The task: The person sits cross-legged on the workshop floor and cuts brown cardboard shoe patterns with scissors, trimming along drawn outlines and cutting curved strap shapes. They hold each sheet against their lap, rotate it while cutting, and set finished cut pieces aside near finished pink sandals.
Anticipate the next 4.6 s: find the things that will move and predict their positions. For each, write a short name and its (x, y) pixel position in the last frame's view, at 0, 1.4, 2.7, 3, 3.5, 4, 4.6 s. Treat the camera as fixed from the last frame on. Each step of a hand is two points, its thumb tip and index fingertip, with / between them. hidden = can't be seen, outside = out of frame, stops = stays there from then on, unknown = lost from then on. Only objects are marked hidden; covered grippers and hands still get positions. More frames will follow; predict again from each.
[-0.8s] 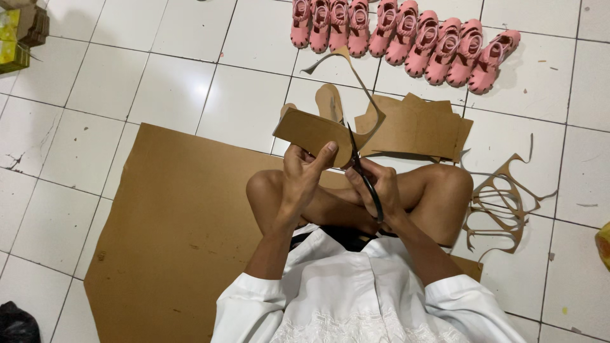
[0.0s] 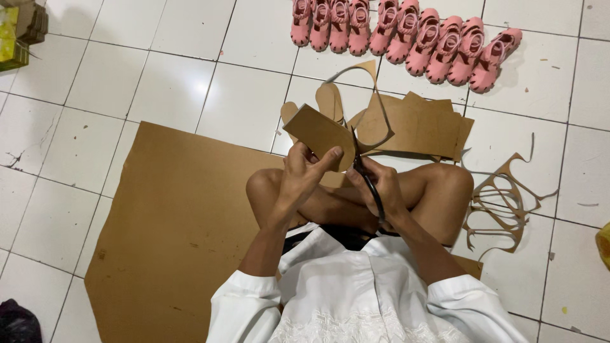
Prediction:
black scissors: (361, 170) (359, 176) (364, 180) stops
brown cardboard insole piece: (319, 135) (325, 141) (334, 152) (335, 155) (338, 155) (345, 168) (344, 170)
left hand: (338, 150)/(332, 144) (332, 145)/(329, 133) (332, 146)/(331, 130) (334, 147)/(333, 130) (335, 146)/(334, 130) (341, 150)/(339, 143) (341, 152)/(341, 141)
right hand: (347, 169)/(352, 172) (346, 179)/(345, 164) (353, 182)/(349, 163) (352, 184)/(352, 176) (356, 185)/(358, 181) stops

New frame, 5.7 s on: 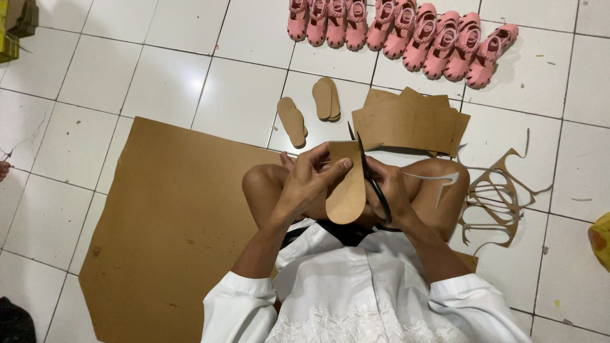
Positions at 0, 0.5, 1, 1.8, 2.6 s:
black scissors: (368, 173) (367, 176) (368, 177) (344, 159) (357, 161)
brown cardboard insole piece: (346, 183) (337, 183) (329, 181) (300, 146) (310, 148)
left hand: (351, 162)/(348, 160) (346, 163)/(343, 161) (342, 164)/(344, 156) (323, 131)/(312, 113) (335, 140)/(328, 118)
right hand: (357, 176)/(352, 163) (359, 181)/(357, 172) (361, 186)/(361, 174) (331, 163)/(336, 156) (342, 162)/(344, 160)

